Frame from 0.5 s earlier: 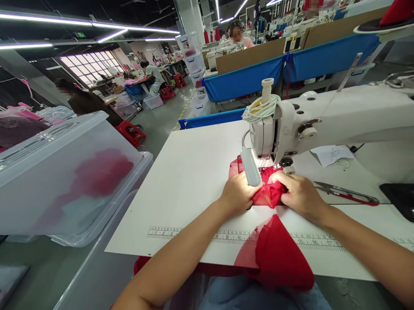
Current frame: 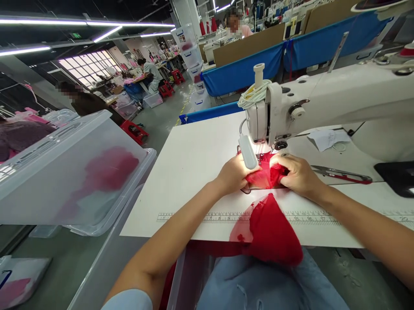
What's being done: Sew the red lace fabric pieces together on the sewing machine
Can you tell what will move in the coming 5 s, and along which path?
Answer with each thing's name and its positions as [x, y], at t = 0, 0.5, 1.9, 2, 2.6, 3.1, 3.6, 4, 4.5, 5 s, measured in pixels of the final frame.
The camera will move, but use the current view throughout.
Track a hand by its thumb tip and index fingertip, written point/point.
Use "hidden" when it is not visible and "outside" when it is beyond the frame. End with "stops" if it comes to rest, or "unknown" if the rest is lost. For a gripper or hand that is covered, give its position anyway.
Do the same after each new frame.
red lace and mesh fabric garment: [267, 175] [265, 174] [267, 167] [268, 163] [270, 163] [266, 161] [268, 164] [267, 164] [271, 177] [270, 176]

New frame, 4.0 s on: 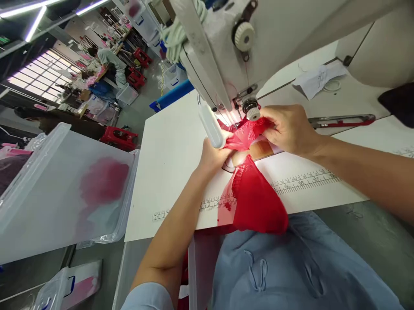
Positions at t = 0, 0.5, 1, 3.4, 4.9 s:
red lace and mesh fabric garment: [246, 135] [253, 148] [252, 148] [251, 149] [244, 141]
left hand: [233, 144]/[235, 144] [233, 150]/[239, 148] [232, 156]/[240, 145] [233, 161]/[243, 147] unknown
right hand: [266, 126]/[261, 130] [268, 135]/[258, 144] [273, 136]/[264, 147] [274, 140]/[260, 149] [244, 143]/[246, 137]

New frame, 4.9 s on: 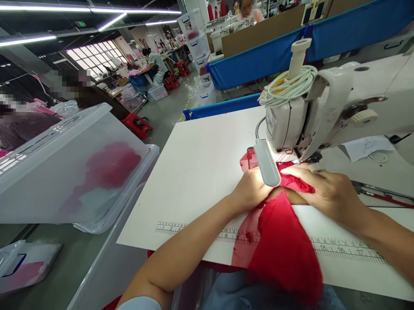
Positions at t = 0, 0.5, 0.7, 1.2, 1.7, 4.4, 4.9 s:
right hand: [288, 184]/[286, 176] [292, 184]/[289, 185] [298, 187]/[283, 179] [317, 190]/[307, 196] [315, 189]/[305, 195] [304, 175]/[293, 178] unknown

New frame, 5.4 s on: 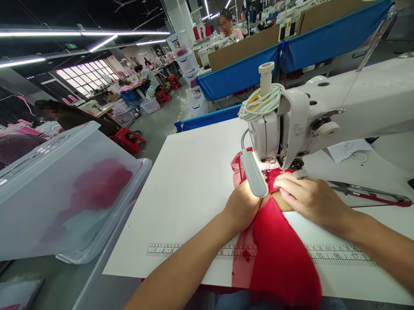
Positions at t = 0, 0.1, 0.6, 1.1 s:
left hand: [263, 186]/[270, 191] [265, 185]/[272, 190] [268, 188]/[271, 193] [287, 216]/[271, 192]
right hand: [285, 187]/[276, 191] [278, 187]/[273, 191] [278, 187]/[277, 184] [296, 188]/[288, 196]

